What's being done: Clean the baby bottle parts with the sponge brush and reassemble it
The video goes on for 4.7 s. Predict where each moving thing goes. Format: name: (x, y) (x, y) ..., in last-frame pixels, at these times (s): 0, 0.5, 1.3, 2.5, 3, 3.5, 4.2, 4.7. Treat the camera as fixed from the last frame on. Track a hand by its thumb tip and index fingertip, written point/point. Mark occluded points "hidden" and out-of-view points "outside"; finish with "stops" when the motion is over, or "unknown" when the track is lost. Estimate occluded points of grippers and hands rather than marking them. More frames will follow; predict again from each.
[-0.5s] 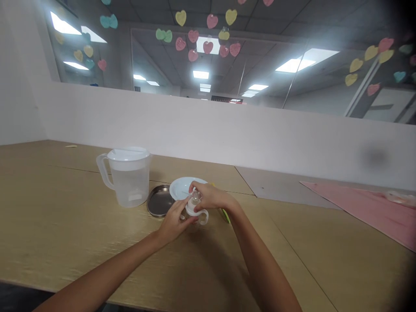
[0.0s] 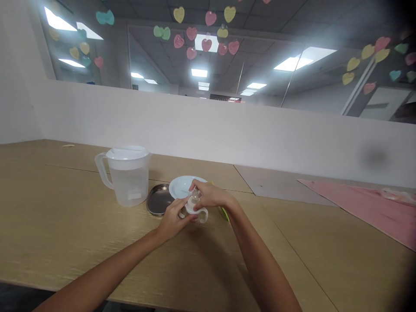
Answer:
clear dome bottle cap: (195, 198) (195, 198) (195, 199) (196, 196) (198, 178) (198, 191) hidden hidden
left hand: (196, 215)/(194, 198) (197, 214)/(195, 198) (195, 214)/(193, 194) (197, 218)/(189, 191) stops
right hand: (196, 210)/(191, 192) (196, 211)/(192, 192) (197, 187)/(199, 169) (195, 201)/(189, 190) (195, 180)/(198, 174) (193, 193)/(194, 190) (188, 205)/(191, 200) (192, 195)/(197, 195)

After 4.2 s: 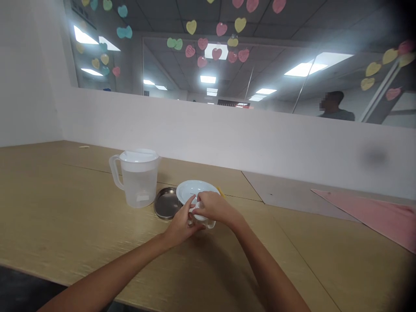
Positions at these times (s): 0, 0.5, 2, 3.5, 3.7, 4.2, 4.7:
white screw collar ring: (200, 209) (203, 209) (198, 184) (188, 197) stops
clear silicone nipple: hidden hidden (204, 184) (195, 192) (195, 193) hidden hidden
left hand: (204, 225)/(196, 195) (205, 227)/(196, 197) (190, 202)/(193, 192) (193, 202)/(190, 188) (192, 202)/(190, 188) (195, 206)/(193, 191) (192, 202)/(189, 190)
right hand: (195, 210)/(198, 205) (199, 200)/(204, 200) (206, 183)/(206, 180) (195, 194)/(192, 189) (196, 197)/(192, 192) (196, 196)/(193, 197) (205, 193)/(208, 192)

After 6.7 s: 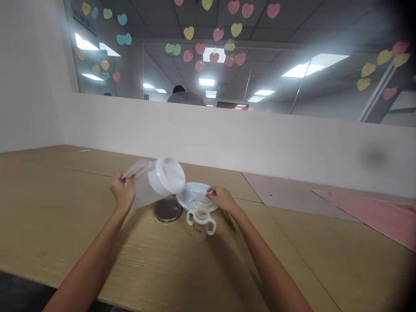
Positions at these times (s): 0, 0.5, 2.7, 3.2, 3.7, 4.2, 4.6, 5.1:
translucent plastic pitcher with lid: (155, 182) (160, 183) (137, 183) stops
yellow sponge brush with green handle: (231, 220) (231, 220) (231, 220) (236, 200) (232, 181) (217, 176) (214, 182) (211, 182)
thin bottle straw with weighted ball: hidden hidden hidden hidden hidden (202, 179) (199, 169) (200, 168)
left hand: (133, 172)/(130, 177) (139, 171)/(137, 177) (115, 186)/(98, 183) (196, 195)/(200, 194) (200, 201)/(202, 203) (199, 181)/(202, 180) (198, 170)/(199, 169) (199, 169)/(199, 169)
right hand: (208, 194)/(207, 192) (209, 193)/(208, 191) (231, 199)/(230, 202) (236, 210)/(238, 212) (235, 190)/(236, 195) (226, 186)/(225, 191) (228, 190)/(223, 195) (223, 188)/(220, 195)

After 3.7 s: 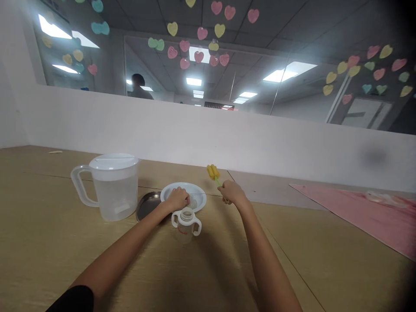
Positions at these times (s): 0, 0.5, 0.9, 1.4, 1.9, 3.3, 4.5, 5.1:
yellow sponge brush with green handle: (217, 179) (201, 175) (199, 181) (195, 181) (194, 164) (197, 186) (199, 185) (201, 186)
clear dome bottle cap: (193, 202) hidden hidden hidden hidden hidden hidden (183, 197)
thin bottle straw with weighted ball: hidden (187, 178) (183, 168) (184, 167) (178, 172) (148, 205) (144, 203) (144, 203)
left hand: (186, 201)/(188, 203) (184, 181)/(188, 180) (183, 170)/(185, 169) (184, 169)/(184, 169) (181, 169)/(181, 174) (159, 193)/(160, 190) unknown
right hand: (220, 188)/(221, 193) (211, 184)/(209, 189) (212, 189)/(208, 193) (208, 187)/(205, 194) (209, 175)/(206, 174) (212, 189)/(209, 188) (213, 189)/(211, 188) (216, 189)/(212, 188)

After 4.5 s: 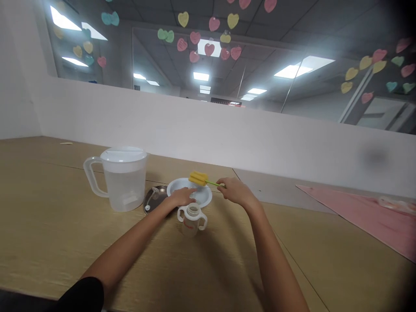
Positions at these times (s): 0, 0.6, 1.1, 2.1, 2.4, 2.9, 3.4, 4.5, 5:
yellow sponge brush with green handle: (207, 182) (208, 182) (208, 179) (196, 182) (201, 171) (203, 174) (205, 173) (204, 172) (208, 174)
clear dome bottle cap: hidden (189, 193) (186, 175) (188, 175) (188, 166) (187, 168) (166, 181) hidden (162, 194)
right hand: (220, 186)/(217, 185) (223, 186)/(219, 185) (221, 185)/(217, 185) (212, 185)/(205, 182) (216, 178)/(210, 175) (218, 179)/(214, 176) (219, 179)/(215, 177) (218, 179)/(215, 177) (219, 184)/(216, 181)

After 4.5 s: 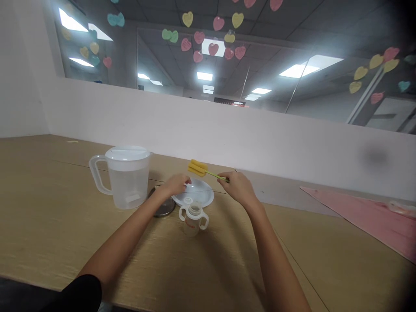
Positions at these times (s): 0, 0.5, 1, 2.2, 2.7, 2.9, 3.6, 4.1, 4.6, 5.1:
yellow sponge brush with green handle: (206, 172) (210, 174) (217, 187) (209, 188) stops
white screw collar ring: (188, 200) (188, 200) (188, 200) (188, 200) (188, 200) (188, 200) (188, 200) (188, 200) (185, 196) (188, 185)
clear silicone nipple: hidden hidden (198, 185) (195, 178) (197, 179) (198, 179) (162, 191) (162, 196) hidden hidden
left hand: (183, 186)/(189, 184) (196, 202)/(198, 202) (199, 186)/(199, 188) (198, 187)/(194, 176) (204, 189)/(194, 181) (205, 180)/(192, 178) (167, 191)/(167, 188) (164, 197)/(168, 192) (189, 194)/(186, 198) (188, 191)/(187, 192)
right hand: (221, 179)/(218, 177) (221, 184)/(219, 181) (224, 199)/(221, 194) (216, 201)/(213, 195) stops

